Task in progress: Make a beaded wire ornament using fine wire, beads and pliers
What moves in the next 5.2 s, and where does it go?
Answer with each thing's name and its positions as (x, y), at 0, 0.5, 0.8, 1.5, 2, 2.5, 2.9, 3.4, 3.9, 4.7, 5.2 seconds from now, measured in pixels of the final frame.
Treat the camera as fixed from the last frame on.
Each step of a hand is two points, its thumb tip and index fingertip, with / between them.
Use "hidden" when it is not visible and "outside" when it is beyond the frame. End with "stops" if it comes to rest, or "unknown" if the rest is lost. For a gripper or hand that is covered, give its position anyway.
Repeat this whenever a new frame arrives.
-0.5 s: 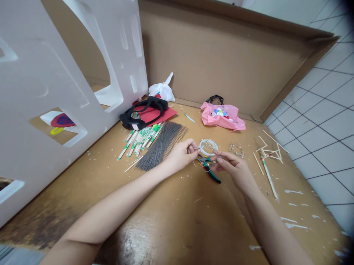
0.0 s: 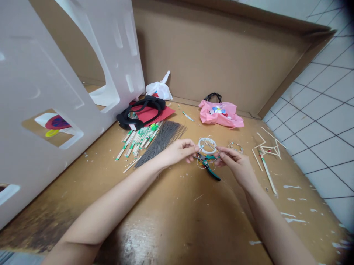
beaded fine wire strand: (205, 155) (204, 158) (205, 157) (203, 157) (203, 155) (201, 166) (192, 172) (187, 187) (187, 182) stops
left hand: (202, 150)/(197, 153) (204, 158)/(198, 154) (202, 151)/(197, 149) (201, 151)/(196, 148) (197, 149)/(192, 148) (201, 152)/(198, 150) (189, 157)/(190, 159) (184, 169)/(187, 173) (189, 154)/(189, 154) (195, 150)/(197, 150) (194, 155)/(195, 157)
right hand: (220, 153)/(216, 148) (216, 158)/(212, 149) (216, 157)/(212, 151) (216, 158)/(213, 149) (218, 157)/(213, 148) (214, 155)/(211, 156) (214, 157)/(210, 155) (230, 168)/(227, 171) (206, 145)/(207, 144) (197, 153)/(197, 155) (200, 158)/(199, 161)

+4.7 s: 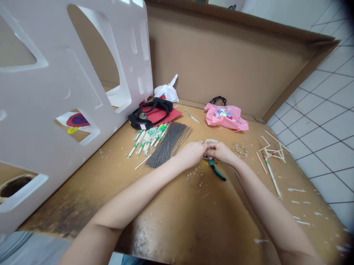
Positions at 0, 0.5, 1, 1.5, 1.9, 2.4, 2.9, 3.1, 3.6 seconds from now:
teal-handled pliers: (213, 167) (213, 167) (213, 167) (213, 167) (213, 167) (213, 167) (213, 163) (213, 163) (224, 160)
left hand: (203, 150)/(205, 150) (202, 154)/(202, 157) (214, 151)/(211, 152) (215, 152)/(211, 153) (215, 152)/(211, 153) (215, 151)/(211, 153) (214, 151)/(211, 152) (215, 151)/(210, 152) (211, 146)/(207, 149)
right hand: (204, 153)/(204, 155) (207, 158)/(207, 161) (215, 155)/(215, 155) (215, 157)/(216, 158) (215, 156)/(215, 156) (212, 153)/(215, 150) (217, 171)/(219, 156) (216, 175)/(216, 157) (225, 169)/(221, 160)

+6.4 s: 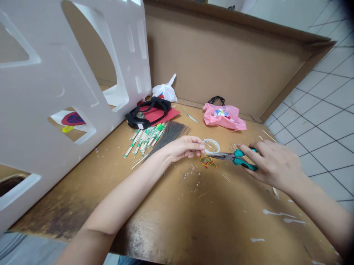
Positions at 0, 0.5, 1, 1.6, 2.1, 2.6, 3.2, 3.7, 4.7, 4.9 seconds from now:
teal-handled pliers: (236, 157) (235, 156) (235, 157) (235, 156) (234, 156) (234, 156) (233, 157) (237, 156) (227, 175) (227, 175)
short thin wire piece: (207, 152) (208, 152) (208, 153) (207, 152) (206, 152) (206, 152) (206, 151) (206, 142) (211, 157) (209, 157)
left hand: (205, 148)/(203, 148) (206, 149)/(203, 150) (205, 149)/(203, 149) (205, 149)/(203, 149) (206, 149)/(202, 150) (205, 149)/(202, 150) (206, 149)/(202, 150) (204, 146)/(202, 147) (204, 168)/(203, 168) (205, 165)/(203, 164)
right hand: (244, 159)/(241, 148) (240, 157)/(238, 148) (243, 158)/(237, 148) (243, 158)/(236, 148) (243, 157)/(235, 147) (244, 157)/(234, 147) (240, 158)/(235, 149) (241, 168)/(233, 156) (217, 158)/(211, 160) (211, 157)/(210, 163)

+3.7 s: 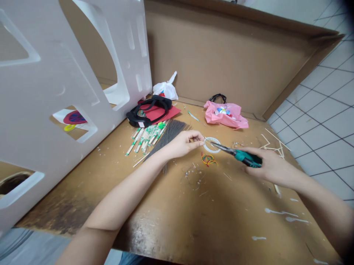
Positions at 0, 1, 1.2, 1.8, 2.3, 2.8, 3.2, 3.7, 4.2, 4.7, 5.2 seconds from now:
beaded fine wire strand: (194, 177) (194, 177) (194, 177) (194, 177) (194, 177) (194, 177) (194, 177) (193, 178) (207, 163) (205, 164) (206, 166)
teal-handled pliers: (239, 155) (229, 174) stops
short thin wire piece: (207, 141) (212, 155) (211, 156) (215, 158) (216, 158) (217, 157) (215, 154) (216, 152) (215, 153) (213, 152) (217, 153)
left hand: (206, 144)/(203, 145) (205, 166)/(205, 166) (207, 163)/(205, 163) (211, 158)/(210, 164) (212, 159)/(208, 163) (215, 159)/(210, 161) (211, 155)/(207, 160) (193, 164)/(192, 165) (206, 148)/(202, 149) (210, 145)/(205, 147) (210, 148)/(205, 150)
right hand: (243, 166)/(235, 154) (218, 156)/(213, 158) (213, 155)/(211, 162) (217, 155)/(215, 158) (217, 156)/(215, 158) (219, 155)/(219, 160) (220, 152)/(219, 157) (221, 152)/(218, 155) (219, 153)/(218, 158) (216, 154)/(211, 157) (221, 154)/(218, 157)

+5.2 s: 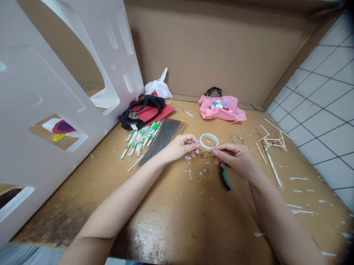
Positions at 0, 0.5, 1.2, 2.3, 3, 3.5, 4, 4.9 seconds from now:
beaded fine wire strand: (197, 166) (197, 167) hidden (190, 173) (189, 171) (191, 169) (192, 164) (191, 167)
left hand: (202, 146)/(198, 148) (205, 151)/(201, 152) (216, 198)/(213, 186) (184, 158)/(185, 160) (182, 156)/(185, 158) (184, 159)/(186, 160) (182, 156)/(182, 158) (186, 166)/(189, 165)
right hand: (213, 152)/(212, 154) (211, 154)/(209, 157) (223, 146)/(220, 149) (212, 154)/(210, 158) (198, 160)/(195, 164) (201, 159)/(199, 163) (203, 157)/(200, 160) (198, 161)/(195, 164)

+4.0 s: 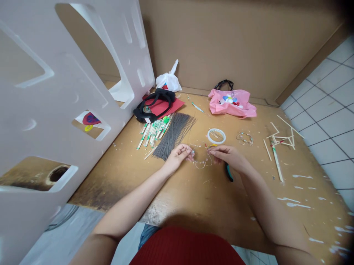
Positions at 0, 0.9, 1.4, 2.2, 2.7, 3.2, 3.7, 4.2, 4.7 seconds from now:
left hand: (192, 150)/(191, 151) (194, 159)/(197, 158) (194, 158)/(196, 157) (193, 155)/(197, 154) (190, 158)/(200, 151) (192, 163)/(199, 148) stops
right hand: (210, 152)/(208, 154) (205, 155)/(203, 158) (204, 157)/(202, 161) (206, 154)/(205, 156) (209, 151)/(208, 153) stops

